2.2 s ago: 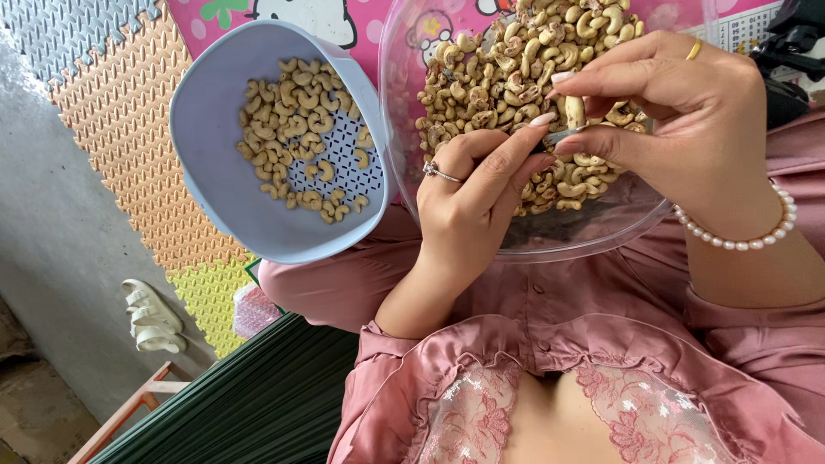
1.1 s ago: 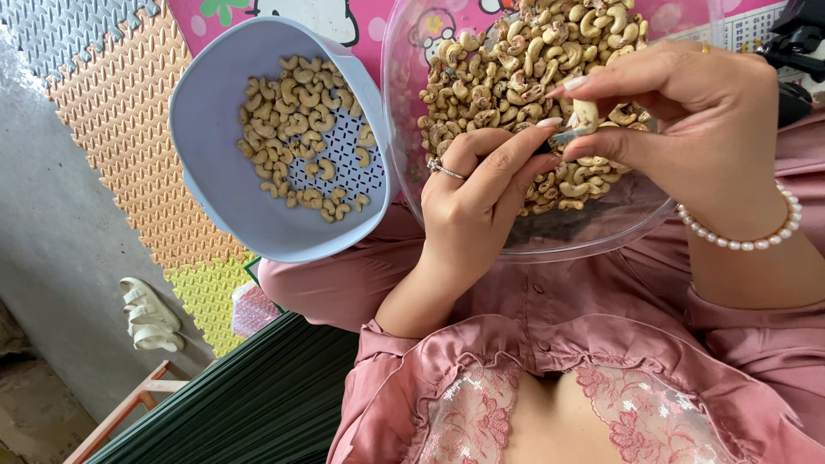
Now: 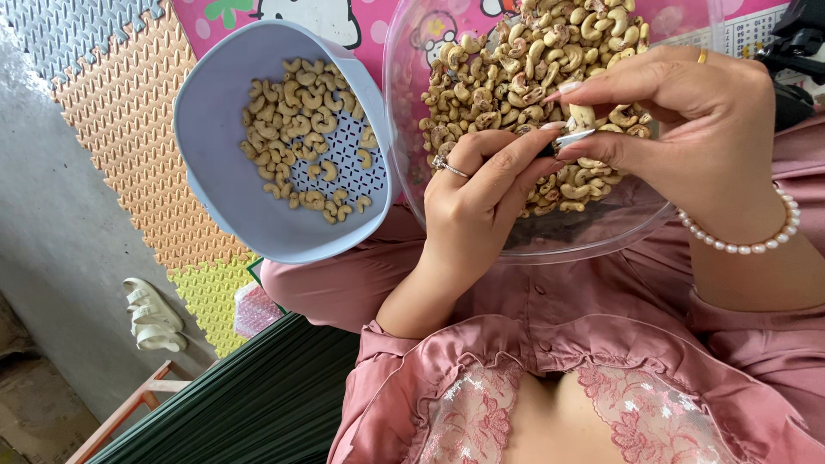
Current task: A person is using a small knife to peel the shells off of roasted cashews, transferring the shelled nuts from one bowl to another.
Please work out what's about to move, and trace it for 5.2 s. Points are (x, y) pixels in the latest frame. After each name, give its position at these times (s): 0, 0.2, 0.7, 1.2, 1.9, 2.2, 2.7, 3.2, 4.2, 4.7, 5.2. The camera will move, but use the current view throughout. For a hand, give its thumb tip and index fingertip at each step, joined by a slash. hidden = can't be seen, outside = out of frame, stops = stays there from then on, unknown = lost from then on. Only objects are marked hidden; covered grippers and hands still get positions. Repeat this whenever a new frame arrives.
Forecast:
small black-handled knife: (557, 143) (554, 141) (554, 139) (551, 133) (541, 133) (526, 129) (538, 136) (551, 138) (552, 134) (548, 131) (545, 127)
cashew nut: (581, 117) (580, 117) (580, 115) (578, 117) (575, 112) (587, 98) (574, 115) (580, 105) (577, 100) (574, 101) (568, 103)
left hand: (544, 160)/(547, 131) (545, 157)/(546, 127) (548, 156)/(548, 126) (543, 153)/(542, 122) (538, 152)/(536, 119) (526, 147)/(526, 112) (526, 152)/(529, 125) (535, 152)/(540, 128) (538, 153)/(542, 127) (540, 150)/(538, 124) (537, 145)/(535, 119)
right hand: (554, 144)/(571, 89) (556, 140)/(570, 97) (553, 142)/(576, 92) (555, 137)/(571, 94) (553, 133)/(569, 92) (563, 131)/(582, 76) (560, 146)/(565, 92) (570, 133)/(566, 79) (557, 127)/(565, 77) (553, 121)/(561, 78) (551, 127)/(550, 81)

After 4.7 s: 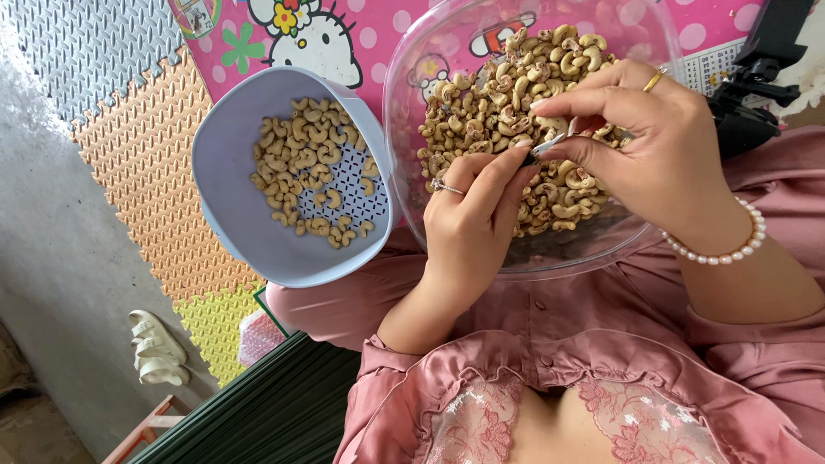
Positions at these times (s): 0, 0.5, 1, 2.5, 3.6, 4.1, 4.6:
small black-handled knife: (532, 153) (530, 150) (524, 150) (511, 148) (529, 153) stops
left hand: (526, 171)/(523, 148) (523, 167)/(520, 144) (516, 165)/(516, 141) (510, 164)/(502, 140) (521, 171)/(517, 148) (514, 167)/(512, 142) (518, 172)/(516, 148)

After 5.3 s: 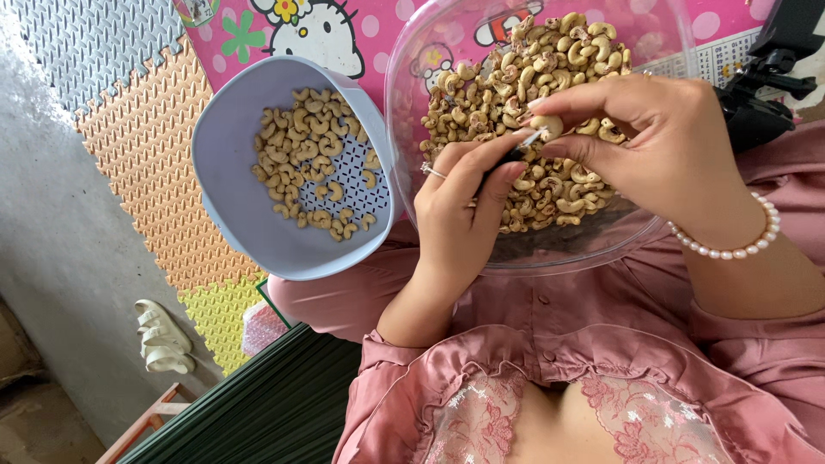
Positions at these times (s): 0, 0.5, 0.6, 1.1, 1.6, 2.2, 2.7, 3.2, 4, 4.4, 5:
small black-handled knife: (521, 147) (520, 149) (522, 149) (526, 152) (528, 157) (525, 159) (525, 158) (526, 161) (530, 166) (520, 168) (533, 163)
cashew nut: (548, 125) (549, 131) (551, 134) (553, 137) (554, 139) (559, 137) (559, 137) (558, 142) (559, 147) (562, 145) (558, 140)
left hand: (515, 163)/(517, 134) (512, 165)/(509, 142) (513, 165)/(511, 147) (517, 166)/(516, 151) (516, 167)/(523, 154) (517, 168)/(516, 153) (520, 168)/(517, 155) (522, 169)/(523, 157) (516, 170)/(527, 164) (524, 175)/(520, 165) (534, 175)/(524, 159)
right hand: (541, 144)/(542, 108) (534, 158)/(534, 112) (533, 163)/(538, 114) (536, 163)/(544, 116) (541, 168)/(543, 121) (553, 167)/(545, 113) (551, 165)/(545, 114) (551, 169)/(545, 119) (556, 171)/(546, 129) (555, 165)/(552, 124) (548, 164)/(550, 120)

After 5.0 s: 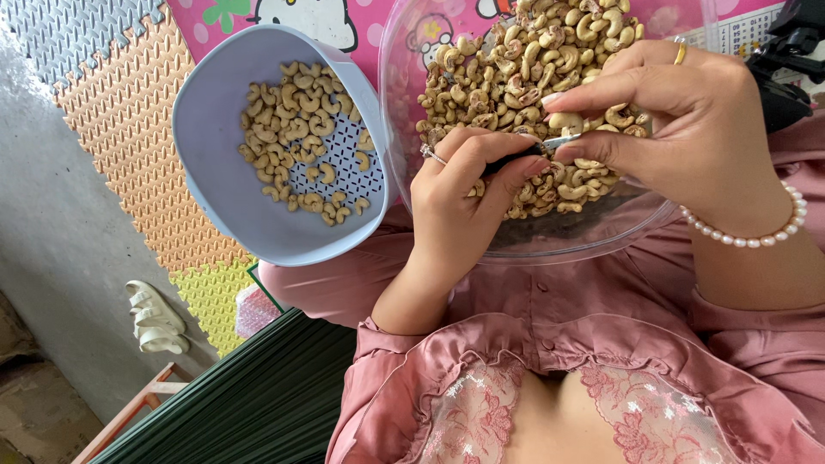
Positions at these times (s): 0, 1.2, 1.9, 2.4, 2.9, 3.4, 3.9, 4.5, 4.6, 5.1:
small black-handled knife: (538, 147) (535, 146) (537, 145) (532, 139) (534, 141) (523, 137) (521, 138) (544, 153) stops
cashew nut: (565, 122) (559, 124) (562, 121) (559, 122) (561, 116) (560, 121) (564, 122) (579, 120) stops
left hand: (538, 160)/(528, 143) (534, 157)/(527, 141) (535, 156)/(528, 139) (528, 148)/(520, 134) (532, 152)/(524, 135) (521, 148)/(512, 132) (522, 150)/(508, 135) (540, 168)/(533, 147) stops
right hand: (552, 149)/(556, 101) (552, 144)/(553, 100) (545, 145)/(552, 98) (548, 146)/(552, 91) (552, 137)/(564, 95) (554, 148)/(563, 99) (560, 149)/(578, 99) (563, 147)/(601, 104) (558, 146)/(599, 102) (560, 152)/(604, 110)

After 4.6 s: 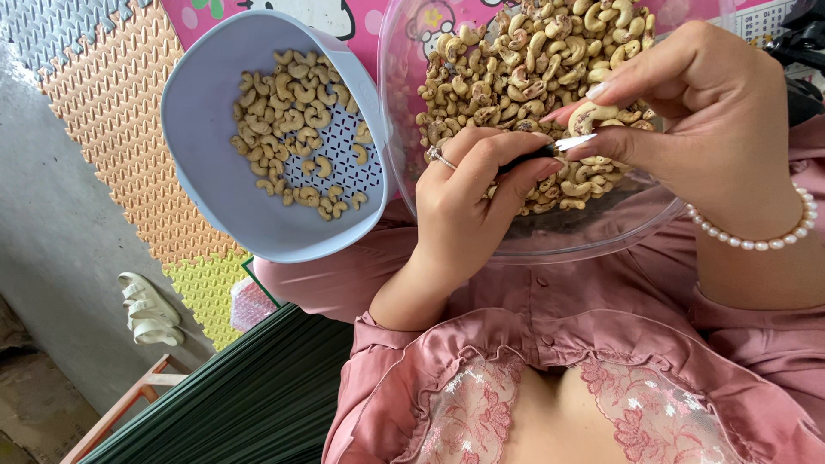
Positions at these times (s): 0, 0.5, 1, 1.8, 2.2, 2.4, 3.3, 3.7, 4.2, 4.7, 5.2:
small black-handled knife: (552, 150) (553, 152) (552, 152) (554, 151) (552, 147) (553, 149) (552, 147) (551, 141) (539, 132) stops
cashew nut: (589, 115) (593, 119) (596, 123) (596, 124) (596, 121) (595, 121) (595, 118) (594, 117) (594, 113) (579, 96) (581, 93)
right hand: (565, 142)/(610, 97) (568, 149)/(615, 106) (571, 151)/(620, 107) (567, 145)/(620, 109) (562, 147)/(619, 109) (558, 152)/(605, 119) (555, 146)/(606, 118) (561, 132)/(618, 101) (568, 136)/(619, 92) (572, 127)/(618, 103) (569, 115)/(616, 109)

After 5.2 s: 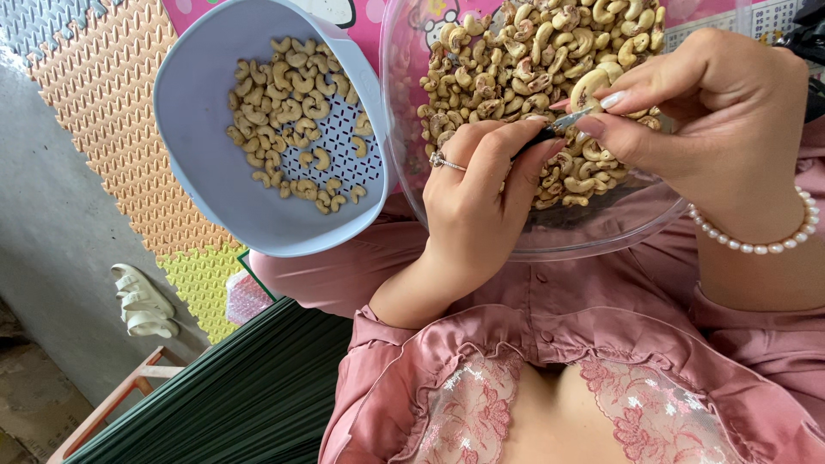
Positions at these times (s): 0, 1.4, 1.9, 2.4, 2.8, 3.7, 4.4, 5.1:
cashew nut: (588, 86) (588, 90) (585, 91) (593, 96) (597, 79) (594, 101) (609, 71) (564, 107)
left hand: (548, 145)/(533, 123) (543, 144)/(530, 121) (548, 149)/(540, 126) (547, 139)/(531, 123) (550, 136)/(530, 129) (548, 129)/(525, 134) (565, 142)/(543, 131) (561, 136)/(550, 109)
right hand: (575, 109)/(624, 103) (580, 114)/(627, 108) (574, 116)/(624, 109) (596, 100)/(635, 96) (600, 99)/(636, 97) (596, 118)/(631, 111) (608, 103)/(651, 88) (571, 100)/(585, 92)

